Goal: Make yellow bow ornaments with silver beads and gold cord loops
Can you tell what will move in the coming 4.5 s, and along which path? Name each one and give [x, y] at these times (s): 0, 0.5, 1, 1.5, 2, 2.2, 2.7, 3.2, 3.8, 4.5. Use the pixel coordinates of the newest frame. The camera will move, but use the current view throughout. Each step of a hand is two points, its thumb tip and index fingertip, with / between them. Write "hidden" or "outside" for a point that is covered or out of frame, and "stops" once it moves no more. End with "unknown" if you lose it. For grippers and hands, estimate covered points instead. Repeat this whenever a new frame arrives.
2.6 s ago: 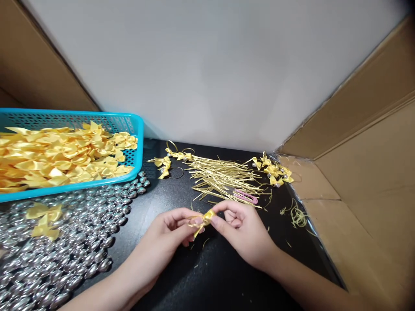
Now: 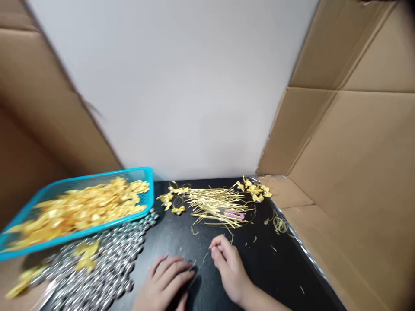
yellow ribbon bow: [86, 262] [86, 262] [86, 262] [82, 272] [202, 284] [201, 271] stops
yellow bow ornament with silver bead and loop: [180, 190] [180, 190] [180, 190] [180, 190] [180, 190] [180, 190] [180, 190] [182, 190] [213, 176] [244, 187]
right hand: [212, 246]/[210, 253] [212, 242]/[211, 244] [213, 247]/[213, 247] [213, 248]/[212, 251] [212, 249]/[211, 259] [211, 250]/[210, 261] [210, 250]/[209, 261] [207, 252]/[206, 263] [206, 253]/[205, 261] [209, 251]/[206, 256]

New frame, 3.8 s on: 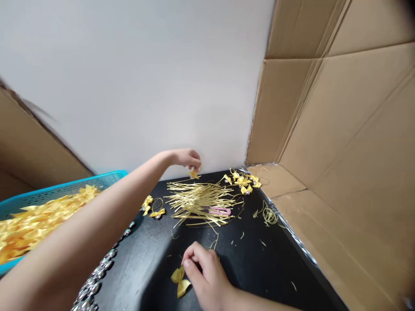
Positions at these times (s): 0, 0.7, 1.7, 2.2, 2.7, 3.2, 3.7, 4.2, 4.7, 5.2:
yellow ribbon bow: [180, 281] [180, 281] [181, 268] [178, 262] [179, 265] [174, 263] [179, 269] [176, 283] [180, 275] [177, 270]
yellow bow ornament with silver bead and loop: [194, 173] [229, 181] hidden hidden hidden hidden hidden hidden hidden hidden
left hand: [200, 168]/[199, 168] [219, 167]/[218, 163] [178, 266]/[182, 269] [172, 265]/[176, 265] [181, 271]/[179, 251] [179, 270]/[177, 274] [178, 274]/[177, 272] [177, 267]/[179, 271] [176, 269]/[179, 267] [177, 265]/[178, 275]
right hand: [185, 261]/[183, 271] [189, 258]/[186, 265] [198, 248]/[197, 254] [187, 272]/[187, 281] [190, 267]/[187, 274] [187, 275]/[182, 280] [189, 274]/[187, 285] [188, 280]/[187, 291] [190, 275]/[190, 285] [192, 271]/[192, 282]

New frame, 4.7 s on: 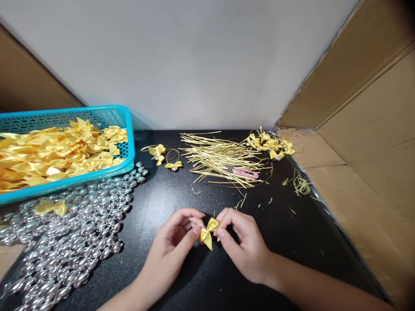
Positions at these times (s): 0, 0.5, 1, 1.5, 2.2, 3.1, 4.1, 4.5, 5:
yellow ribbon bow: [209, 232] [205, 227] [197, 223] [205, 225] [207, 226] [207, 230] [207, 237] [210, 243] [214, 238]
left hand: [204, 226]/[205, 223] [206, 223]/[205, 230] [195, 218]/[195, 224] [200, 225]/[198, 232] [202, 232]/[201, 239] [202, 238]/[205, 248] [191, 220]/[196, 223] [206, 243]/[214, 230] [215, 247]/[217, 229]
right hand: [219, 232]/[221, 242] [223, 230]/[225, 240] [213, 250]/[212, 260] [214, 233]/[217, 248] [217, 233]/[217, 247] [217, 236]/[216, 251] [218, 250]/[214, 259] [216, 250]/[212, 261] [217, 243]/[219, 253]

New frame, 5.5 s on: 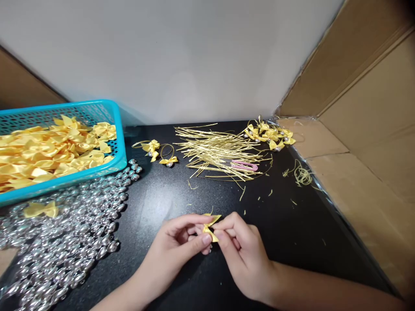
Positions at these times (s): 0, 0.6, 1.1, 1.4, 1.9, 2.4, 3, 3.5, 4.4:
yellow ribbon bow: [209, 228] [205, 231] [204, 230] [203, 230] [203, 231] [202, 231] [204, 233] [204, 233] [201, 230]
left hand: [210, 238]/[212, 220] [199, 234]/[209, 219] [201, 233]/[205, 216] [200, 235]/[203, 217] [200, 235]/[204, 216] [199, 235]/[203, 216] [203, 237]/[208, 218] [202, 236]/[207, 219] [199, 234]/[207, 216]

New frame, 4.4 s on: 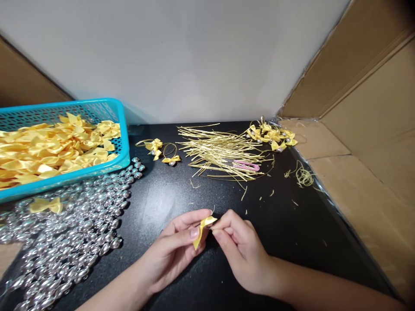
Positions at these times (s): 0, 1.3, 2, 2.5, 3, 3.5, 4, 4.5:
yellow ribbon bow: [203, 228] [204, 229] [208, 230] [204, 228] [210, 228] [216, 229] [215, 234] [215, 236]
gold cord piece: hidden hidden hidden hidden [228, 254] [226, 211] [235, 213] [234, 213]
left hand: [201, 232]/[209, 215] [204, 233]/[211, 217] [207, 236]/[212, 219] [201, 231]/[208, 212] [212, 230]/[218, 210] [219, 240]/[223, 215] [217, 242]/[225, 223] [215, 243]/[225, 223]
right hand: [215, 232]/[215, 242] [214, 233]/[217, 243] [213, 232]/[212, 242] [212, 229]/[209, 244] [212, 222]/[205, 226] [229, 211]/[232, 216] [262, 181]/[264, 173] [255, 184]/[259, 176]

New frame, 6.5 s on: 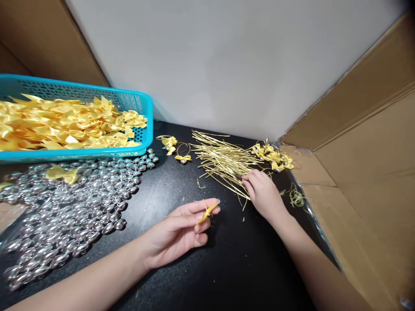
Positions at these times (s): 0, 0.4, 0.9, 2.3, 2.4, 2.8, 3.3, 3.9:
yellow ribbon bow: [207, 213] [208, 212] [205, 210] [209, 220] [209, 221] [211, 220] [211, 214] [210, 215]
pink thread snips: [246, 187] [248, 193] [246, 194] [224, 218] [224, 218] [225, 221] [225, 221] [225, 216]
left hand: [207, 220]/[217, 203] [207, 219]/[217, 202] [206, 217]/[215, 200] [210, 228]/[227, 211] [210, 229]/[227, 211] [208, 226]/[227, 212] [212, 208]/[223, 217] [213, 208]/[218, 229]
right hand: [244, 181]/[242, 183] [254, 174]/[252, 176] [249, 196]/[248, 194] [222, 229]/[222, 211] [222, 229]/[223, 212] [223, 234]/[224, 213] [225, 233]/[224, 213] [223, 224]/[226, 211]

